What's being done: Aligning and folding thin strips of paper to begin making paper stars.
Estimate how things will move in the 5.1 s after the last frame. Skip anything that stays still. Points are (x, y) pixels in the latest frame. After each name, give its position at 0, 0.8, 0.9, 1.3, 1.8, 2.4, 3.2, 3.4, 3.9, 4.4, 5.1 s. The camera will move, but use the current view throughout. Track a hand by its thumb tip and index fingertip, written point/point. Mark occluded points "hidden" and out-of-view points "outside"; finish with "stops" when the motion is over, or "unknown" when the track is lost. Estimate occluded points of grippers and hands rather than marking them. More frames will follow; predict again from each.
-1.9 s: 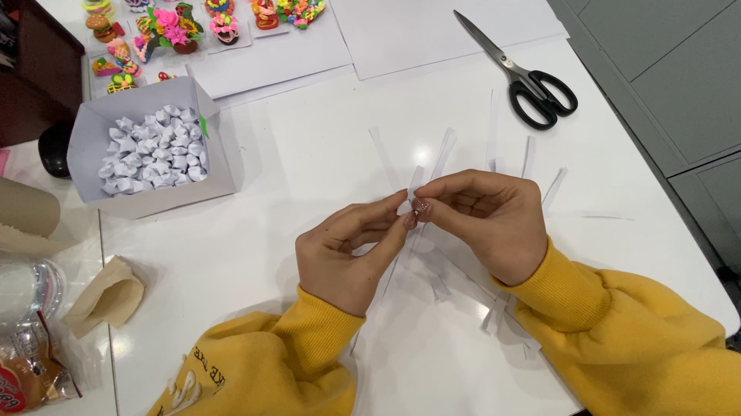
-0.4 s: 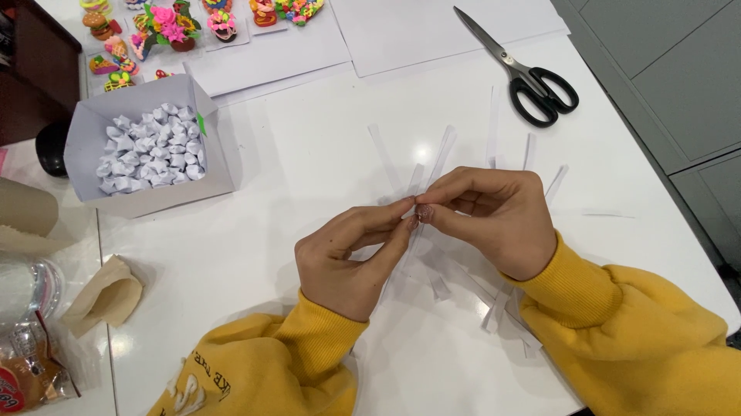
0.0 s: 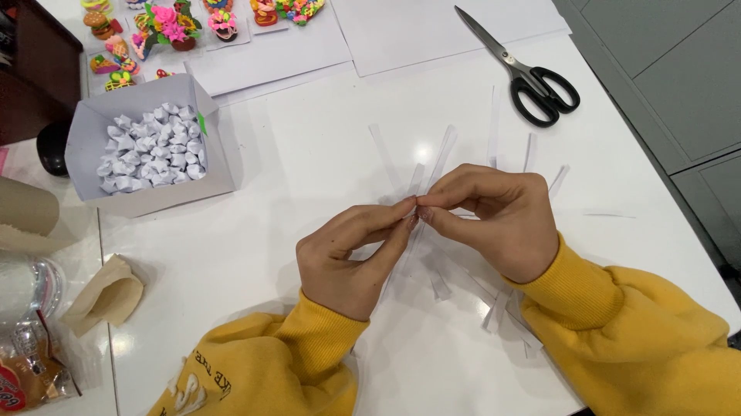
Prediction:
right hand: (419, 218)/(420, 203) (421, 219)/(423, 208) (419, 218)/(424, 207) (430, 201)/(414, 196) (426, 215)/(415, 201) (418, 218)/(413, 204) (417, 218)/(414, 207) (418, 213)/(411, 206) (420, 218)/(417, 210) (427, 208)/(418, 203) (420, 220)/(414, 212)

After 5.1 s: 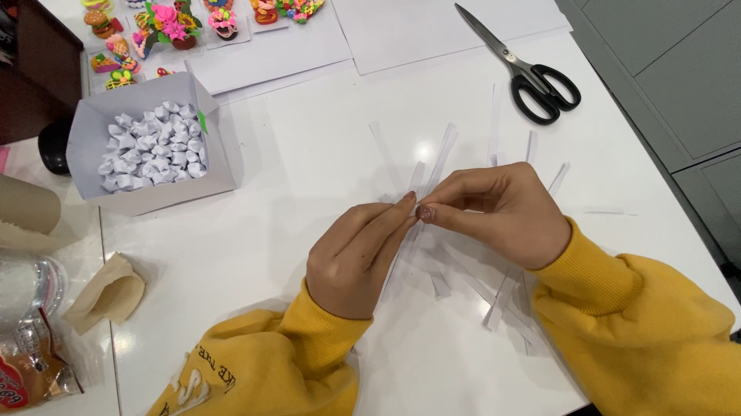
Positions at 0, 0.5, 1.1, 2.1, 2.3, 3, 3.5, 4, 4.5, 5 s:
right hand: (419, 218)/(413, 210) (427, 215)/(417, 214) (421, 222)/(415, 214) (427, 221)/(419, 214) (428, 221)/(421, 213) (424, 221)/(415, 215) (425, 223)/(420, 216) (426, 216)/(416, 213) (430, 216)/(425, 228) (425, 220)/(416, 215)

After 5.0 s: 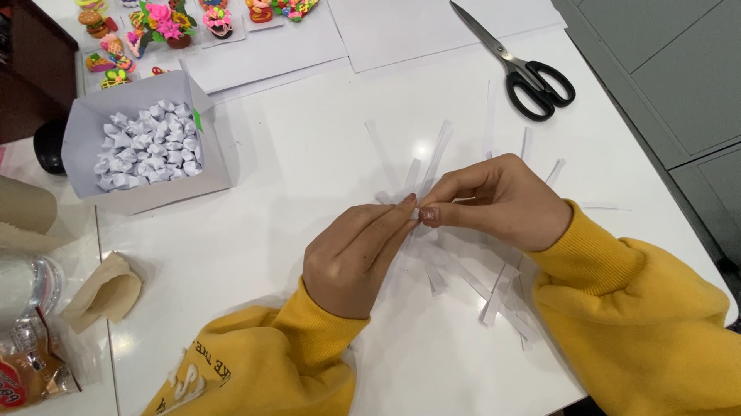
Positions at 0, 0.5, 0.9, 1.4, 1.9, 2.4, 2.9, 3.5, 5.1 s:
small folded white paper star: (416, 214) (415, 213) (414, 214) (415, 215) (407, 212) (401, 207) (392, 205) (393, 198) (376, 198)
left hand: (413, 219)/(414, 202) (413, 220)/(413, 205) (416, 219)/(414, 202) (417, 223)/(418, 206) (404, 216)/(405, 203) (395, 209)/(396, 197) (384, 207)/(390, 189) (385, 198)/(392, 183) (385, 204)/(378, 179)
right hand: (421, 217)/(412, 212) (421, 220)/(415, 212) (421, 216)/(410, 211) (418, 222)/(409, 214) (412, 215)/(408, 212) (414, 213)/(406, 204) (411, 216)/(396, 202) (403, 205)/(390, 193) unknown

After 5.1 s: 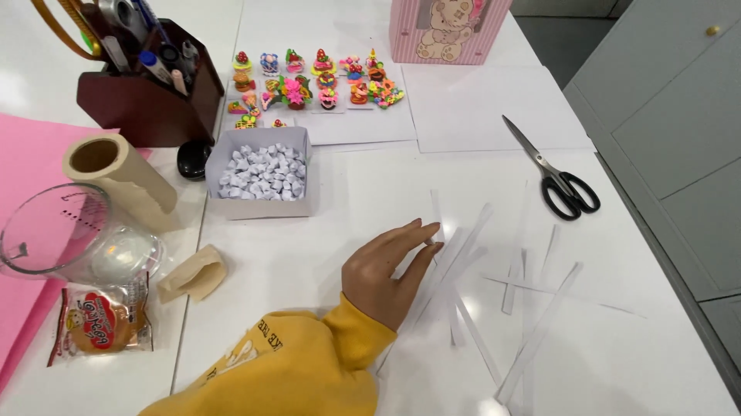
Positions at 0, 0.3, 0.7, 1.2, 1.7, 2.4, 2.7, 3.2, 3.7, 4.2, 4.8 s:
left hand: (435, 248)/(435, 227) (430, 247)/(431, 226) (430, 248)/(431, 229) (432, 242)/(437, 229) (425, 238)/(439, 229) (425, 234)/(435, 220) (433, 239)/(439, 220) (439, 249)/(439, 222) stops

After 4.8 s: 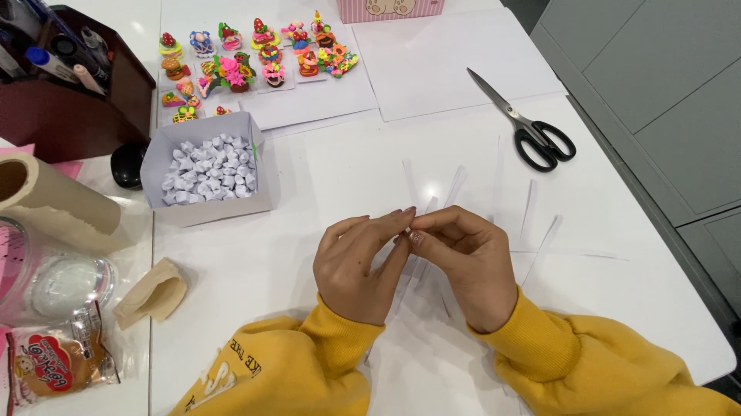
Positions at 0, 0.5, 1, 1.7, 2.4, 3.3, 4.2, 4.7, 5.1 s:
left hand: (410, 231)/(409, 220) (415, 230)/(413, 222) (415, 231)/(415, 222) (406, 215)/(403, 202) (409, 210)/(408, 203) (417, 217)/(411, 212) (405, 209)/(407, 198) (404, 215)/(404, 207) (409, 217)/(405, 209)
right hand: (406, 236)/(409, 221) (410, 231)/(411, 221) (409, 233)/(408, 225) (410, 233)/(417, 214) (415, 233)/(421, 226) (412, 238)/(421, 234) (414, 233)/(419, 216) (418, 230)/(417, 220) (419, 227)/(421, 217)

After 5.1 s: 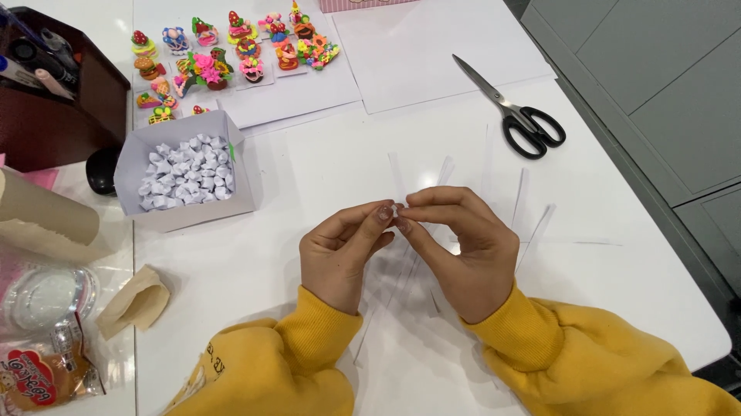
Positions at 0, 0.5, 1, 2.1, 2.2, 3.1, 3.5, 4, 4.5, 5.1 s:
small folded white paper star: (395, 210) (400, 215) (401, 217) (396, 213) (396, 214) (400, 217) (389, 213) (399, 218) (401, 221) (405, 224)
left hand: (392, 210)/(389, 201) (400, 213)/(396, 206) (401, 215)/(397, 208) (389, 212)/(388, 204) (389, 208)/(392, 201) (397, 215)/(395, 208) (379, 206)/(389, 202) (389, 211)/(396, 204) (394, 214)/(398, 209) (402, 220)/(403, 217)
right hand: (402, 221)/(403, 210) (402, 229)/(405, 222) (399, 230)/(405, 224) (400, 230)/(401, 218) (401, 230)/(405, 218) (399, 228)/(406, 225) (405, 232)/(405, 215) (407, 227)/(405, 219) (406, 233)/(407, 224) (407, 235)/(413, 231)

